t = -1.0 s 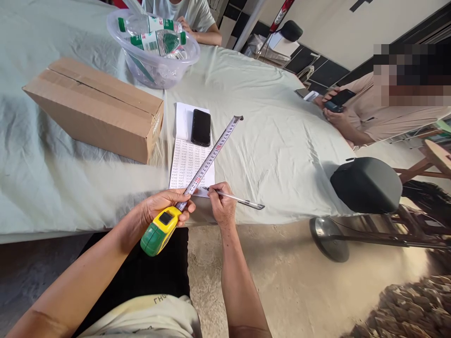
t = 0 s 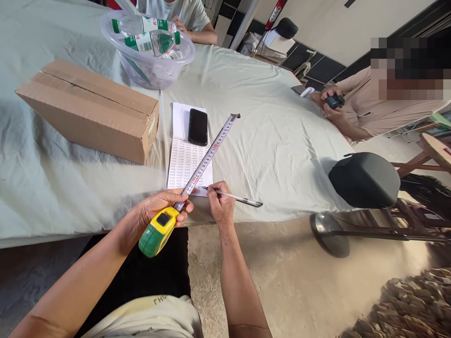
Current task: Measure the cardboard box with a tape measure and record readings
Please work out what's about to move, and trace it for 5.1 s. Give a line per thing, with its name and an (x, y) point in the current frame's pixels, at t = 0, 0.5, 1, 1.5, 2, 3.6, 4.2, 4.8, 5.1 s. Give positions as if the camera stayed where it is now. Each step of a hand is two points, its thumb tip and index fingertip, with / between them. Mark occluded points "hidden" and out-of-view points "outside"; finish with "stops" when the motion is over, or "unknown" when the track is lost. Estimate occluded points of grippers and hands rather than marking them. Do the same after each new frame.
yellow and green tape measure: (159, 231) (159, 230) (160, 230) (159, 230) (160, 231) (99, 277) (47, 306) (76, 300) (72, 301)
pen: (234, 197) (236, 197) (235, 197) (235, 196) (237, 197) (218, 174) stops
cardboard box: (93, 111) (93, 111) (93, 111) (93, 111) (93, 111) (93, 111) (87, 136) (94, 131) (96, 127)
left hand: (190, 199)/(197, 197) (190, 199)/(197, 197) (190, 200)/(198, 196) (190, 200)/(199, 196) (190, 200)/(199, 196) (133, 230)/(145, 228) (77, 242)/(89, 246) (95, 232)/(104, 235) (91, 232)/(103, 232)

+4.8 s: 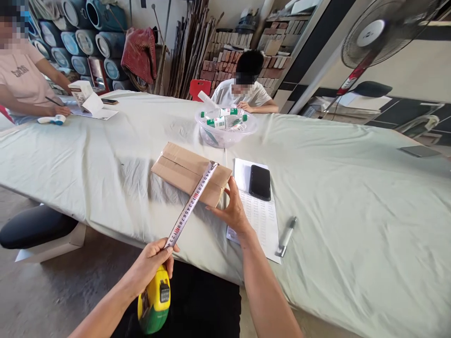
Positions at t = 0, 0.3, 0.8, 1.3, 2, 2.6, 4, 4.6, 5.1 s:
yellow and green tape measure: (156, 299) (155, 296) (115, 237) (108, 187) (137, 239) (178, 266) (231, 244) (230, 252) (230, 252)
pen: (287, 237) (287, 237) (287, 237) (287, 237) (287, 237) (287, 237) (290, 239) (324, 274) (307, 276)
cardboard box: (192, 176) (193, 174) (195, 183) (199, 187) (202, 181) (217, 167) (194, 164) stops
left hand: (176, 247)/(178, 254) (175, 246)/(179, 251) (155, 215)/(155, 223) (143, 184)/(142, 189) (166, 211)/(167, 218) (193, 226)/(196, 233) (260, 225)/(268, 230) (254, 238)/(257, 240) (254, 239)/(255, 239)
right hand: (208, 206)/(232, 177) (209, 206)/(233, 175) (219, 207)/(233, 173) (223, 209)/(232, 175) (227, 199)/(239, 173) (244, 189)/(252, 172) (304, 234)/(286, 223) (297, 253)/(298, 250) (275, 255)/(274, 255)

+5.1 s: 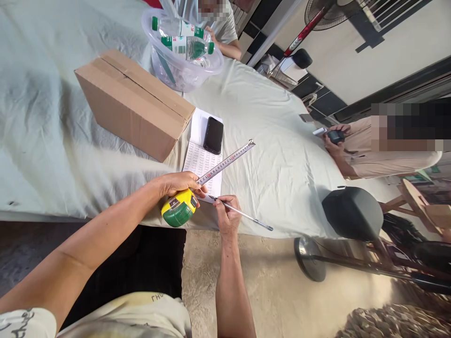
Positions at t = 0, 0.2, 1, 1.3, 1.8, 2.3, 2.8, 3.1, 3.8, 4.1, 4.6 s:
pen: (241, 213) (242, 213) (243, 212) (243, 212) (244, 212) (248, 213) (248, 213) (248, 213) (251, 214) (249, 213) (258, 215)
right hand: (219, 200)/(218, 200) (219, 200)/(217, 201) (219, 199)/(217, 201) (219, 198)/(217, 201) (219, 199)/(218, 202) (222, 199)/(219, 202) (221, 200)/(218, 203) (223, 199)/(220, 202) (224, 200)/(221, 203) (223, 200)/(220, 203) (231, 198)/(228, 200)

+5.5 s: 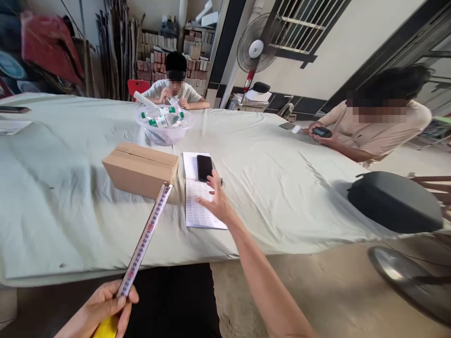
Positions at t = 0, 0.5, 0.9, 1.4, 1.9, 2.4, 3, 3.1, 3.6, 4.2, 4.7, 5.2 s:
yellow and green tape measure: (109, 326) (120, 297) (132, 304) (142, 304) (83, 304) (42, 223) (96, 279) (112, 290) (153, 280) (157, 278) (186, 231) (183, 236)
pen: (221, 182) (221, 182) (221, 182) (221, 182) (221, 182) (221, 182) (221, 182) (221, 182) (221, 182) (221, 182) (217, 197) (224, 194)
cardboard box: (141, 171) (144, 171) (144, 179) (147, 179) (152, 188) (153, 194) (155, 188) (155, 186) (165, 170) (153, 173) stops
left hand: (130, 292)/(134, 299) (133, 256)/(141, 259) (145, 255)/(151, 258) (153, 250)/(155, 252) (121, 250)/(127, 255) (87, 202)/(89, 210) (126, 234)/(130, 240) (135, 238)/(137, 243) (157, 237)/(162, 238) (165, 235)/(166, 237) (203, 208)/(206, 206) (201, 218)/(203, 216)
right hand: (196, 197)/(213, 169) (165, 199)/(186, 165) (168, 200)/(185, 168) (170, 201)/(186, 165) (178, 200)/(183, 166) (181, 202)/(182, 167) (180, 194)/(186, 164) (181, 192)/(187, 164) (192, 180)/(191, 162) (177, 188)/(184, 166) (218, 182)/(222, 178) (227, 182)/(227, 174)

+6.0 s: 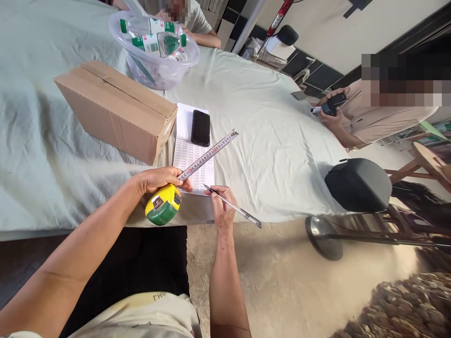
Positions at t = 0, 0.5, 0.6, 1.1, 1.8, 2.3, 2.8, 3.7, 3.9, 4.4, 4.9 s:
right hand: (215, 192)/(212, 189) (214, 193)/(210, 197) (213, 193)/(210, 198) (212, 193)/(209, 198) (213, 193)/(210, 198) stops

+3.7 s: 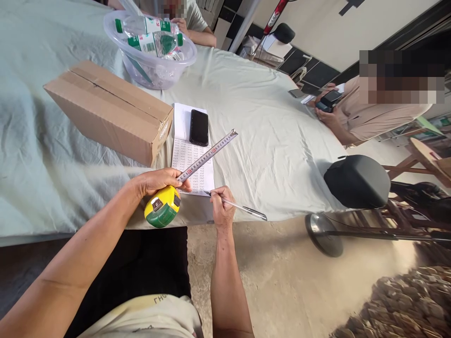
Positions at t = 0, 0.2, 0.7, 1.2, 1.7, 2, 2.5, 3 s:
yellow and green tape measure: (163, 206) (163, 206) (163, 205) (163, 206) (162, 206) (157, 206) (78, 266) (71, 275)
pen: (236, 206) (234, 204) (237, 206) (235, 205) (248, 210) (246, 209) (225, 205) (154, 154)
cardboard box: (112, 113) (112, 113) (112, 113) (112, 113) (112, 113) (112, 113) (112, 113) (114, 125)
left hand: (187, 188)/(189, 187) (187, 187)/(189, 186) (185, 189)/(189, 187) (184, 189)/(189, 187) (185, 188)/(189, 188) (182, 187)/(187, 184) (110, 220)/(123, 213) (94, 223)/(105, 213)
right hand: (215, 193)/(212, 199) (214, 194)/(212, 200) (217, 194)/(214, 200) (214, 194)/(212, 200) (235, 191)/(229, 192) (235, 189)/(230, 187) (213, 181)/(218, 177) (132, 156)/(174, 110)

